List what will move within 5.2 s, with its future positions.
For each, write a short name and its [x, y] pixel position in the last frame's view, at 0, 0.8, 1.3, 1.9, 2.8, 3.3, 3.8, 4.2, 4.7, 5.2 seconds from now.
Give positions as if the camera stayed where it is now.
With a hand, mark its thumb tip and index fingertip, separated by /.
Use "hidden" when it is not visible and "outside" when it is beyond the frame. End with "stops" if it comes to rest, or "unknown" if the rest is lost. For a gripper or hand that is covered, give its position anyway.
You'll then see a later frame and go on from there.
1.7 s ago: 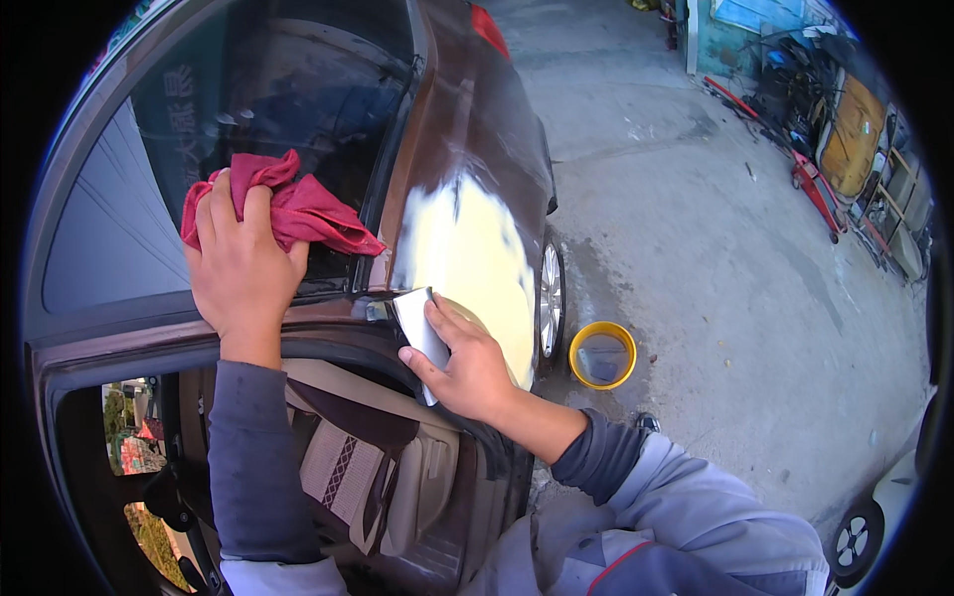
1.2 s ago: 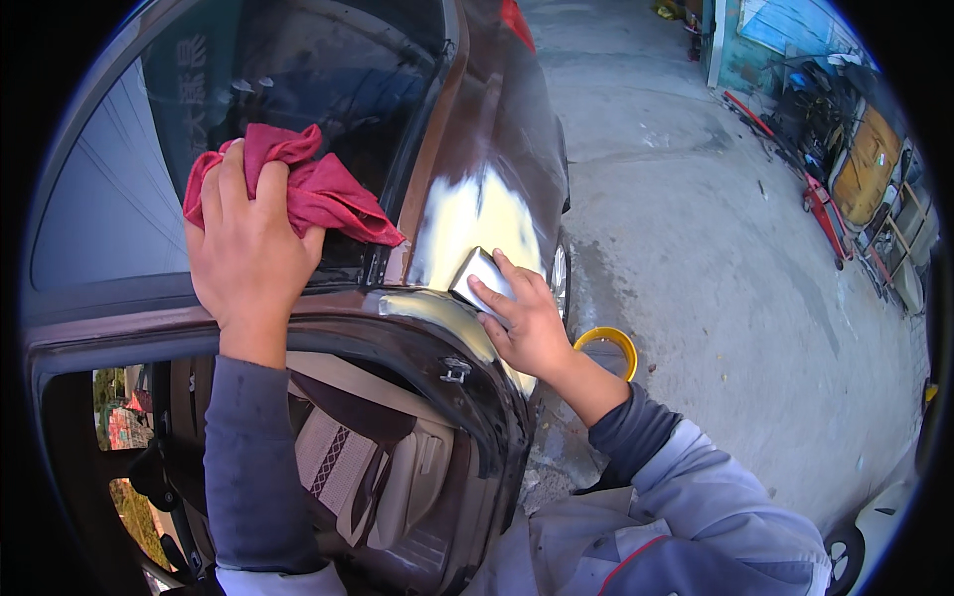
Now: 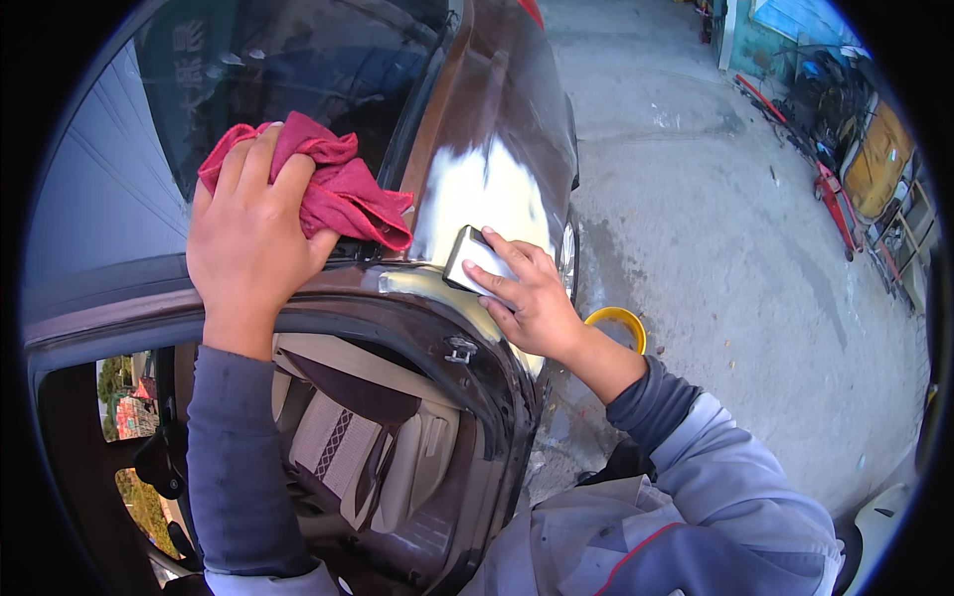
red cloth: [310, 179] [306, 192] [309, 191] [310, 185] [305, 188] [294, 199] [348, 204] [385, 222] [397, 205] [398, 203]
white and black sanding block: [477, 262] [461, 256] [497, 151] [494, 255] [522, 301] [522, 337] [521, 288] [520, 283] [507, 260] [490, 230]
left hand: [307, 217]/[297, 165] [290, 221]/[285, 171] [295, 224]/[286, 174] [296, 216]/[292, 163] [289, 219]/[281, 168] [267, 228]/[262, 168] [338, 226]/[337, 178] [394, 244]/[383, 200] [411, 229]/[402, 195] [419, 227]/[408, 205]
right hand: [489, 294]/[460, 261] [481, 298]/[448, 264] [497, 182]/[482, 148] [496, 298]/[484, 254] [516, 336]/[521, 294] [510, 351]/[525, 324] [506, 311]/[523, 283] [502, 301]/[518, 270] [489, 287]/[504, 253] [471, 265]/[483, 224]

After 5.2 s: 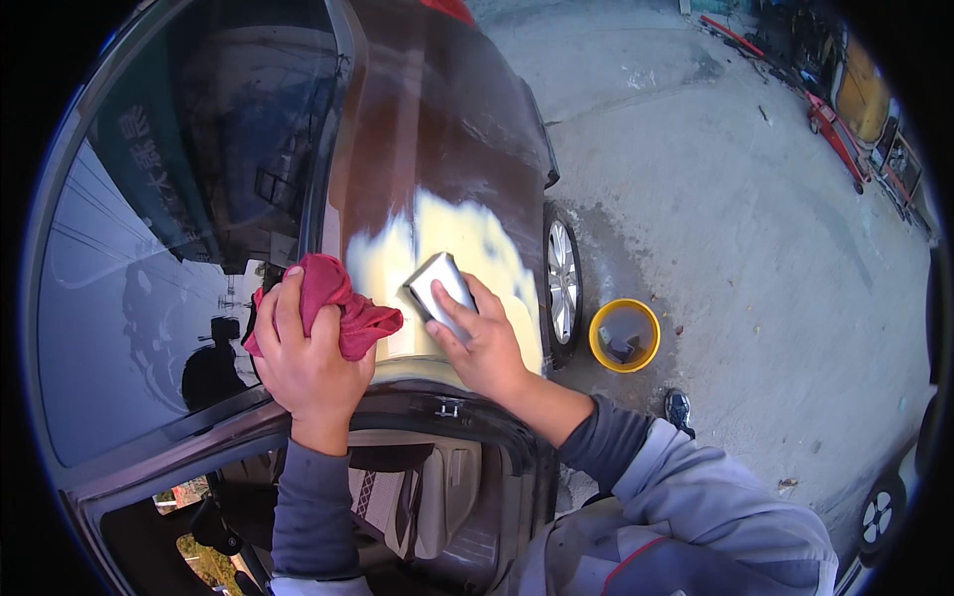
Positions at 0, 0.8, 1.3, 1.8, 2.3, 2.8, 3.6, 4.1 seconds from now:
white and black sanding block: [440, 291] [431, 308] [433, 267] [454, 282] [474, 322] [436, 282] [486, 228] [496, 230]
left hand: [358, 320]/[336, 308] [360, 317]/[337, 302] [353, 317]/[339, 294] [356, 323]/[337, 298] [349, 324]/[330, 287] [360, 325]/[332, 302] [348, 325]/[328, 288] [348, 327]/[329, 291]
right hand: [430, 332]/[430, 288] [436, 342]/[416, 300] [431, 306]/[427, 264] [448, 318]/[449, 277] [463, 352]/[470, 313] [429, 324]/[431, 278] [476, 244]/[488, 216] [487, 245]/[498, 222]

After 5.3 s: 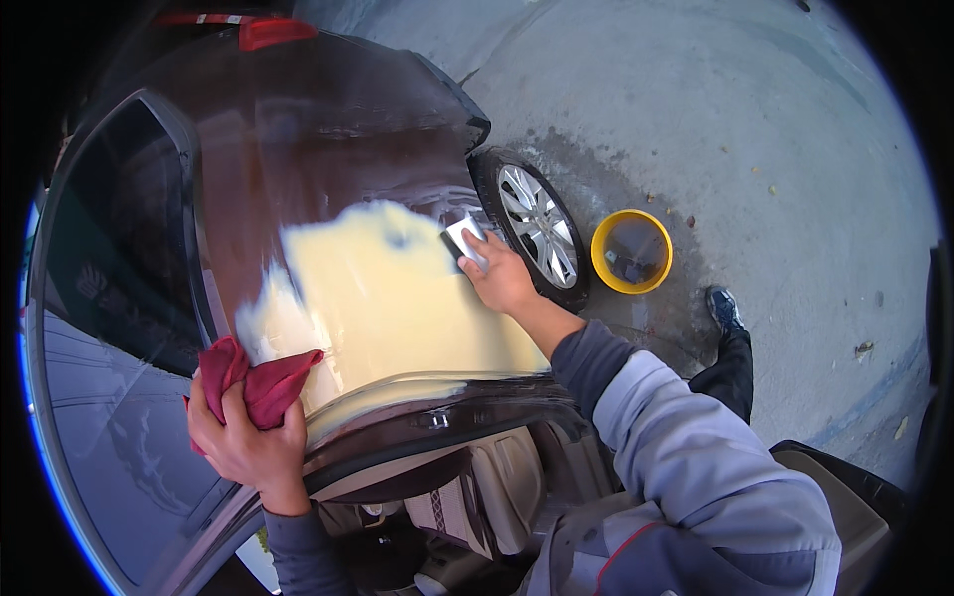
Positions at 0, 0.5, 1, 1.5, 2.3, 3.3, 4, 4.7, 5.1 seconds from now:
red cloth: [250, 381] [248, 384] [252, 384] [253, 382] [251, 382] [249, 382] [251, 381] [274, 384] [592, 277]
white and black sanding block: [467, 241] [489, 263] [499, 262] [477, 224] [517, 295] [553, 320] [565, 359] [612, 275] [653, 184]
dark sandpaper sheet: hidden hidden hidden hidden hidden hidden hidden [610, 275] [653, 184]
left hand: [276, 389]/[233, 376] [270, 391]/[227, 375] [272, 394]/[228, 378] [274, 394]/[228, 378] [255, 397]/[218, 381] [249, 395]/[209, 376] [252, 397]/[214, 380] [293, 388]/[260, 379] [590, 277]/[569, 273]
right hand: [463, 266]/[465, 234] [489, 286]/[489, 255] [498, 286]/[498, 258] [479, 249]/[478, 222] [517, 317]/[515, 289] [546, 346]/[551, 321] [554, 387]/[563, 365] [618, 254]/[597, 268] [645, 168]/[641, 184]

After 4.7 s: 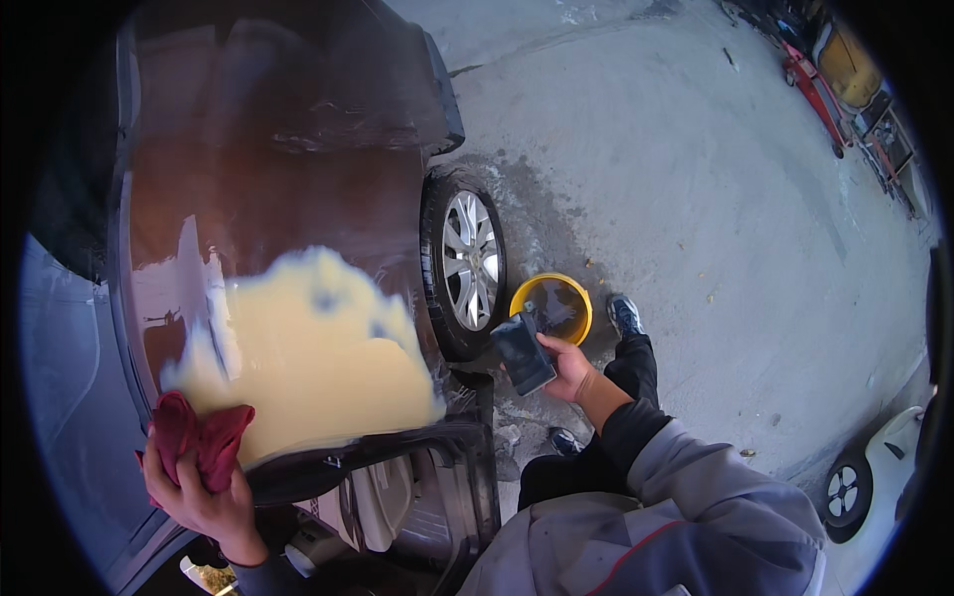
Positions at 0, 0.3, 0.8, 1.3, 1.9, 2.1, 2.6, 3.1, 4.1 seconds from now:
red cloth: [198, 440] [505, 340] [556, 332] [556, 332] [556, 332] [556, 332] [556, 332] [556, 332] [518, 376]
white and black sanding block: [523, 355] [598, 281] [507, 311] [535, 472] [601, 455] [568, 427] [590, 412] [623, 352] [588, 364]
dark sandpaper sheet: [522, 353] [598, 281] [503, 325] [550, 543] [565, 468] [543, 435] [586, 416] [622, 353] [587, 365]
left hand: [214, 439]/[186, 436] [502, 353]/[484, 342] [506, 352]/[517, 341] [576, 563]/[568, 545] [575, 515]/[541, 511] [526, 483]/[530, 441] [584, 445]/[583, 415] [614, 391]/[595, 361] [577, 392]/[579, 371]
right hand: [537, 338]/[512, 342] [597, 264]/[586, 274] [523, 330]/[503, 303] [547, 475]/[524, 465] [568, 451]/[519, 447] [542, 422]/[483, 418] [538, 420]/[546, 408] [594, 353]/[591, 351] [507, 362]/[505, 363]

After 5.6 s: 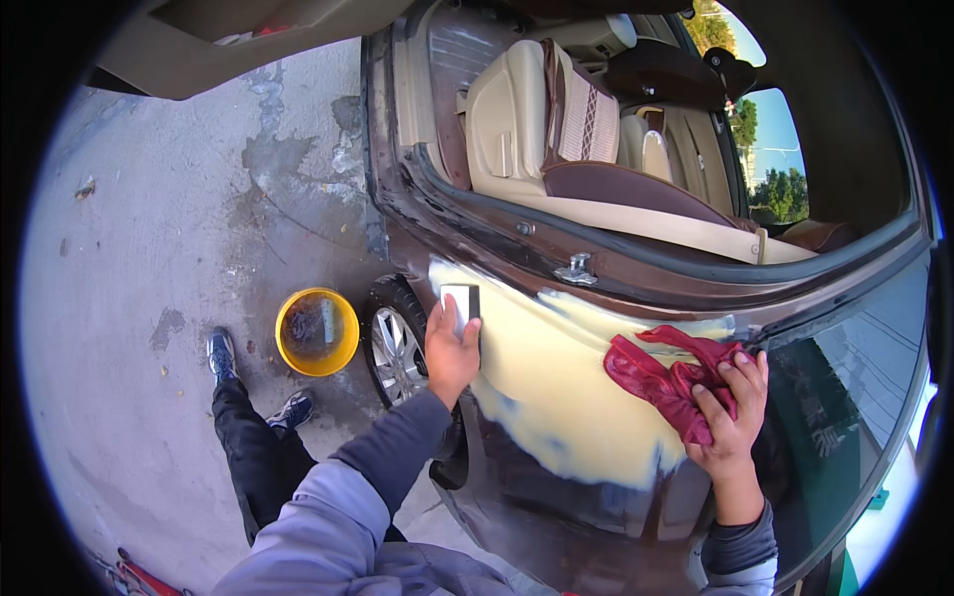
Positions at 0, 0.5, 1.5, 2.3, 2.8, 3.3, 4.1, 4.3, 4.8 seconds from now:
red cloth: [678, 380] [665, 393] hidden [666, 390] [667, 393] [677, 392] [696, 371] [683, 372] [556, 329]
white and black sanding block: [459, 310] [438, 281] [485, 317] [490, 305] [412, 271] [446, 309] [435, 287] [448, 302] [463, 309]
left hand: [472, 320]/[446, 296] [459, 299]/[432, 277] [490, 316]/[461, 288] [492, 311]/[462, 281] [442, 292]/[418, 278] [448, 314]/[428, 284] [447, 305]/[427, 275] [458, 316]/[437, 286] [469, 318]/[445, 289]
right hand: [686, 410]/[698, 389] [677, 438]/[683, 408] unknown

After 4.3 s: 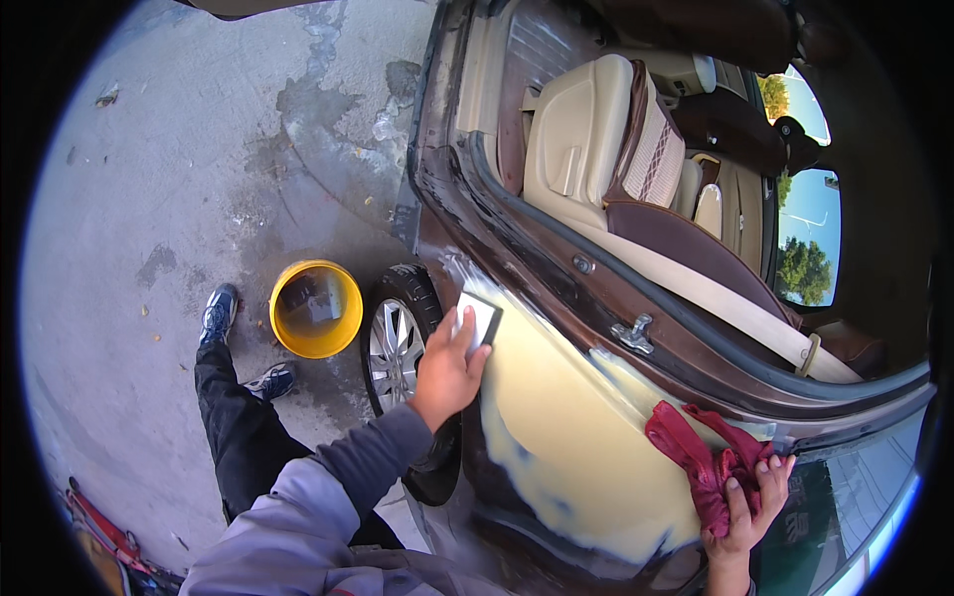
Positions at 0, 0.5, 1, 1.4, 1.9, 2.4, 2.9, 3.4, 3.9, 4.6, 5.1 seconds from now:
red cloth: [707, 459] [594, 393] [538, 330] [574, 364] [616, 401] stops
white and black sanding block: [475, 322] [489, 332] [466, 285] [455, 276] [468, 319] [453, 275] [484, 345] [452, 315] [459, 353] [467, 303] [488, 334]
left hand: [482, 340]/[466, 300] [493, 343]/[473, 304] [481, 313]/[461, 278] [472, 312]/[453, 283] [472, 325]/[454, 292] [465, 316]/[452, 277] [486, 350]/[471, 307] [463, 347]/[446, 311] [468, 372]/[452, 333] [478, 335]/[461, 298] [493, 337]/[474, 298]
right hand: [719, 492]/[732, 482] [605, 427]/[623, 408] [552, 356]/[555, 326] [593, 392]/[600, 368] [619, 420]/[642, 405] stops

